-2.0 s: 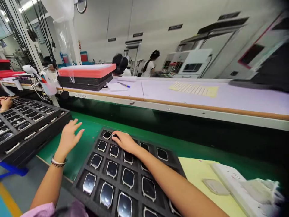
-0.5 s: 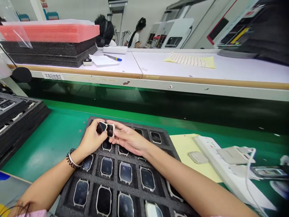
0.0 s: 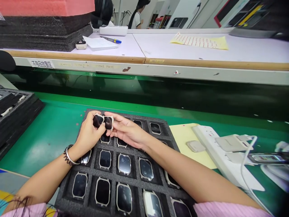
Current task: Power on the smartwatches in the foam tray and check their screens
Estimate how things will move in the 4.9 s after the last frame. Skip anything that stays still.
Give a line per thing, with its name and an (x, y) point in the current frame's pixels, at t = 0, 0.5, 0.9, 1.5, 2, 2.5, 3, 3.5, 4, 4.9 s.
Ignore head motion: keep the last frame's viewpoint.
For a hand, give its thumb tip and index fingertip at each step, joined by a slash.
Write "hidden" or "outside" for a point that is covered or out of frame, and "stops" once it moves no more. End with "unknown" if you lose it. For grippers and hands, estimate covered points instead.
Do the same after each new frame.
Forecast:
silver smartwatch with black screen: (108, 122) (109, 121) (109, 122) (110, 122) (110, 122) (110, 122) (111, 121) (117, 116) (116, 119) (116, 120)
left hand: (103, 124)/(100, 115) (103, 122)/(100, 115) (102, 123)/(100, 115) (102, 123)/(100, 115) (103, 123)/(101, 115) (103, 122)/(100, 115) (104, 121)/(100, 114) (106, 116)/(102, 110) (106, 122)/(104, 115) (108, 123)/(105, 116)
right hand: (112, 124)/(104, 114) (113, 122)/(106, 113) (114, 124)/(106, 115) (115, 124)/(107, 115) (115, 124)/(106, 114) (116, 123)/(108, 114) (116, 124)/(107, 114) (119, 114)/(114, 109) (115, 123)/(112, 113) (115, 124)/(111, 114)

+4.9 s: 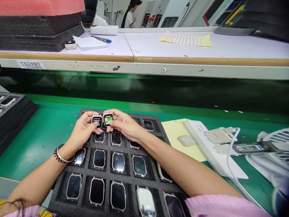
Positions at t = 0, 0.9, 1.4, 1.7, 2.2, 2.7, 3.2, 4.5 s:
silver smartwatch with black screen: (97, 121) (92, 121) (91, 121) (91, 121) (91, 122) (91, 121) (91, 122) (97, 120)

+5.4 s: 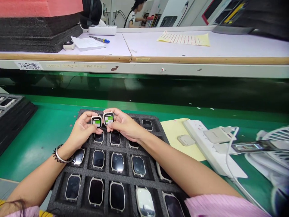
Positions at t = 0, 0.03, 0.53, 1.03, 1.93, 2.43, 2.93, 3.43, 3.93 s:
silver smartwatch with black screen: (96, 122) (96, 122) (97, 124) (97, 123) (93, 119) hidden (104, 94) (111, 93) (118, 99)
silver smartwatch with black screen: (109, 118) (109, 119) (109, 121) (109, 120) (107, 117) outside (174, 104) (143, 93) (142, 97)

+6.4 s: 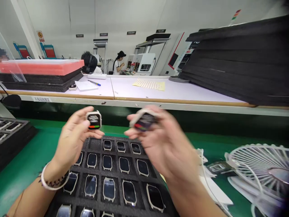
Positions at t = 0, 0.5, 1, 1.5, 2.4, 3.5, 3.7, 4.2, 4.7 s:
silver smartwatch with black screen: (94, 121) (103, 126) (107, 128) (107, 129) (102, 125) (108, 67) (110, 58) (102, 122) (101, 136)
silver smartwatch with black screen: (144, 121) (116, 127) (119, 128) (119, 128) (114, 128) (130, 69) (136, 60) (118, 121) (114, 136)
left hand: (90, 121)/(90, 110) (108, 132)/(104, 117) (107, 132)/(107, 120) (106, 133)/(108, 121) (104, 126)/(102, 115) (121, 78)/(109, 51) (123, 73)/(113, 38) (110, 131)/(104, 109) (108, 140)/(103, 127)
right hand: (148, 119)/(130, 115) (116, 134)/(114, 118) (117, 132)/(115, 121) (116, 133)/(115, 122) (117, 122)/(111, 118) (133, 84)/(125, 56) (138, 75)/(130, 45) (120, 133)/(115, 112) (114, 139)/(110, 127)

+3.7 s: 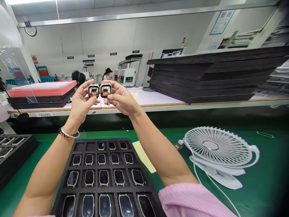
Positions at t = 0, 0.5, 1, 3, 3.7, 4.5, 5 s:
silver smartwatch with black screen: (93, 91) (94, 123) (95, 135) (73, 140) (79, 142) (80, 146) (80, 146)
silver smartwatch with black screen: (106, 90) (104, 122) (104, 134) (121, 140) (93, 143) hidden hidden
silver smartwatch with black screen: (101, 146) (101, 146) (101, 146) (101, 146) hidden hidden (101, 137)
silver smartwatch with black screen: (112, 146) (112, 146) (112, 146) (112, 146) hidden (112, 145) (110, 136)
left hand: (101, 97)/(94, 82) (100, 128)/(95, 116) (100, 137)/(96, 129) (72, 140)/(73, 130) (81, 147)/(81, 138) (105, 146)/(101, 145) (105, 141)/(101, 139)
right hand: (107, 97)/(102, 83) (106, 129)/(102, 117) (104, 136)/(101, 129) (127, 131)/(117, 136) (94, 149)/(89, 139) (110, 145)/(115, 145) (109, 137)/(109, 136)

